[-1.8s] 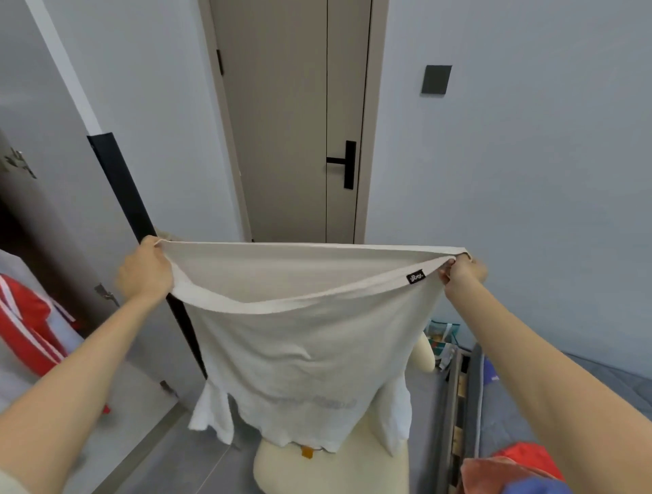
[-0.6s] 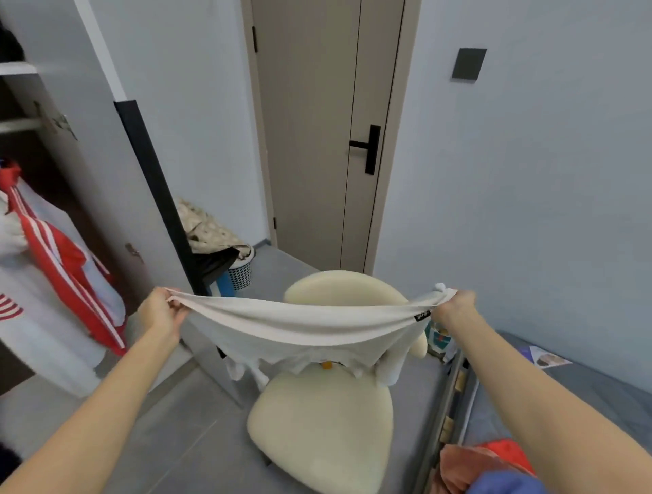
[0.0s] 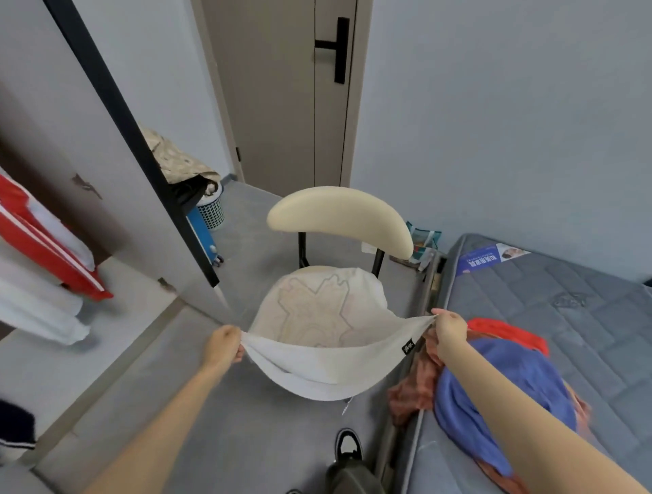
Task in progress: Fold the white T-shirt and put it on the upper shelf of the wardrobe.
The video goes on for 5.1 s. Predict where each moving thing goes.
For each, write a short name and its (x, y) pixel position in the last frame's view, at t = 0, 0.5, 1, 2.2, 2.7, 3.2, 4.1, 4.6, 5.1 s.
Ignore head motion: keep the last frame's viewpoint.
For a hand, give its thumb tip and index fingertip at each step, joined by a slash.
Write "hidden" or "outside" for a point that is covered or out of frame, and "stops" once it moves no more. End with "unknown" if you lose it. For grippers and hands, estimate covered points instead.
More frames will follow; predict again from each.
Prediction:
white T-shirt: (326, 338) (317, 323) (314, 299) (313, 308) (315, 310) (314, 315) (314, 298) (319, 312) (319, 299)
left hand: (233, 334)/(242, 340) (249, 321)/(257, 322) (245, 280)/(244, 279) (286, 283)/(285, 283) (293, 300)/(295, 290) (289, 306)/(293, 295) (283, 267)/(282, 252) (299, 290)/(306, 282) (299, 265)/(298, 258)
right hand: (441, 326)/(429, 312) (410, 311)/(397, 305) (384, 278)/(383, 274) (335, 269)/(333, 269) (326, 291)/(327, 291) (338, 302)/(336, 294) (338, 262)/(336, 251) (361, 314)/(360, 300) (359, 262)/(359, 259)

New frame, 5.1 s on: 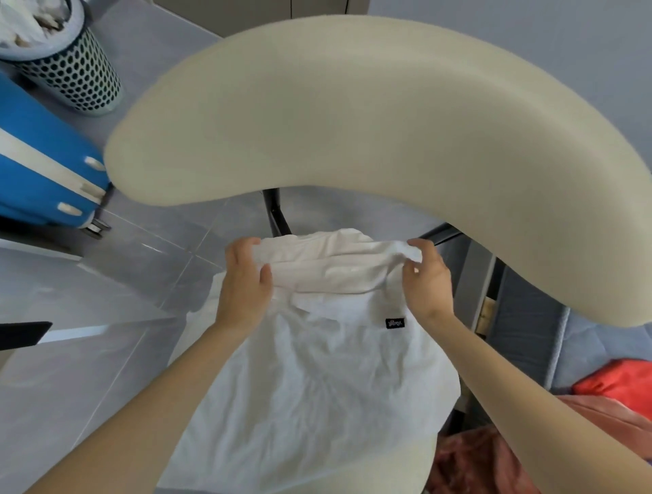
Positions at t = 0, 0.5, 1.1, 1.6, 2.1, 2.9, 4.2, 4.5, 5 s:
white T-shirt: (318, 362) (318, 361) (330, 350) (319, 352) (318, 355) (312, 370) (366, 362) (351, 380) (320, 382)
left hand: (264, 264)/(261, 243) (276, 303)/(287, 286) (288, 265)/(287, 257) (311, 320)/(325, 295) (322, 308)/(332, 275) (368, 408)/(383, 381) (434, 349)/(443, 315) (383, 332)/(395, 313) (381, 339)/(352, 331)
right hand: (411, 257)/(408, 242) (417, 313)/(397, 269) (435, 263)/(444, 249) (383, 302)/(367, 261) (416, 320)/(434, 295) (453, 440)/(452, 438) (500, 361)/(479, 346) (428, 406)/(429, 369) (432, 409)/(427, 389)

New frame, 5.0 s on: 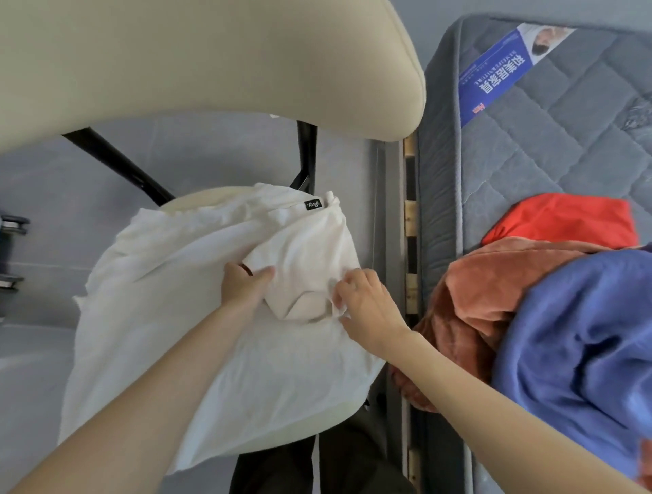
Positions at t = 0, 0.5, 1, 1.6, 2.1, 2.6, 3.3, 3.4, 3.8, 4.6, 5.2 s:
white T-shirt: (224, 326) (211, 327) (217, 328) (215, 332) (215, 328) (211, 332) (198, 349) (199, 345) (188, 352) (195, 347) (128, 363)
left hand: (278, 265)/(256, 270) (259, 254)/(245, 252) (325, 311)/(318, 303) (299, 292)/(298, 289) (275, 257)/(277, 263) (246, 252)/(243, 242) (95, 380)/(69, 371) (94, 374)/(82, 365) (96, 379)/(94, 372) (77, 388)/(101, 396) (21, 413)/(17, 416)
right hand: (345, 310)/(336, 294) (349, 335)/(316, 311) (388, 318)/(379, 309) (371, 299)/(358, 284) (333, 224)/(320, 213) (309, 229)/(299, 213) (96, 304)/(83, 278) (102, 298)/(96, 275) (112, 290)/(113, 273) (103, 312)/(93, 278) (14, 314)/outside

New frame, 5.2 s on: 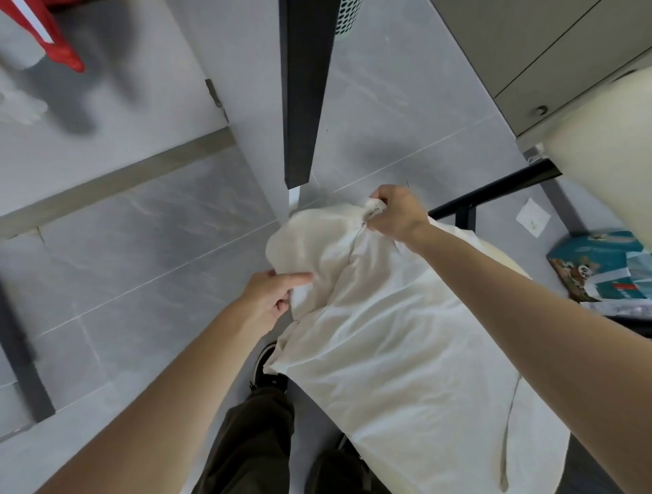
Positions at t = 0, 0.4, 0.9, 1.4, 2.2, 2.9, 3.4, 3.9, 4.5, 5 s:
white T-shirt: (418, 341) (421, 351) (433, 371) (436, 371) (430, 369) (444, 358) (459, 378) (470, 375) (458, 363) (452, 350)
left hand: (316, 280)/(305, 274) (312, 266)/(302, 254) (376, 368)/(384, 340) (295, 351)/(321, 336) (345, 332)/(329, 308) (358, 306)/(378, 265) (479, 431)/(464, 401) (413, 364)/(436, 322) (395, 336)/(381, 328) (420, 321)/(442, 284)
right hand: (372, 217)/(367, 211) (364, 219)/(362, 211) (418, 250)/(427, 258) (444, 276)/(442, 276) (387, 275)/(356, 255) (443, 227)/(421, 203) (529, 352)/(507, 317) (513, 259)/(509, 258) (459, 266)/(434, 241) (510, 251)/(499, 235)

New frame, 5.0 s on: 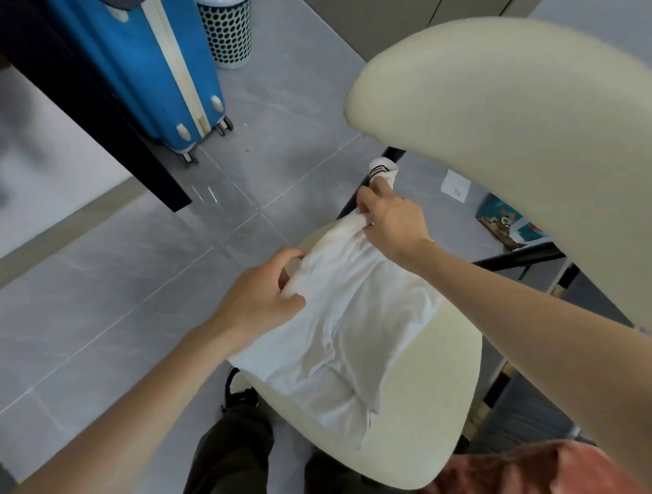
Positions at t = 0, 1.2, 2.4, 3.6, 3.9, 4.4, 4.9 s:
white T-shirt: (341, 316) (385, 334) (365, 342) (364, 336) (366, 338) (362, 353) (358, 468)
left hand: (299, 296)/(311, 261) (383, 312)/(377, 314) (362, 309)/(352, 270) (363, 317)/(372, 287) (361, 307)/(359, 271) (355, 313)/(343, 278) (303, 411)/(260, 340)
right hand: (379, 219)/(368, 208) (403, 340)/(404, 330) (409, 345)/(425, 315) (383, 331)/(398, 304) (392, 342)/(420, 329) (400, 344)/(421, 325) (424, 423)/(446, 351)

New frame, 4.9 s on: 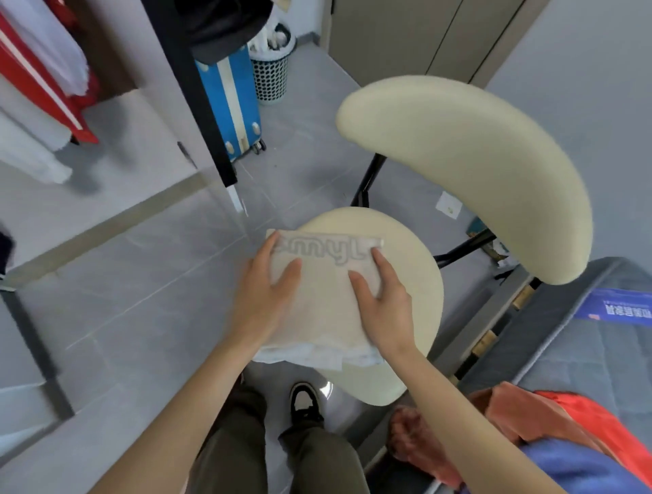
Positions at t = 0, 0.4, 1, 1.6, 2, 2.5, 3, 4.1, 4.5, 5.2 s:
white T-shirt: (321, 298) (159, 294) hidden hidden hidden hidden hidden hidden hidden hidden
left hand: (295, 259)/(276, 226) (38, 213)/outside unknown
right hand: (357, 274)/(377, 249) (227, 220)/(271, 154) unknown

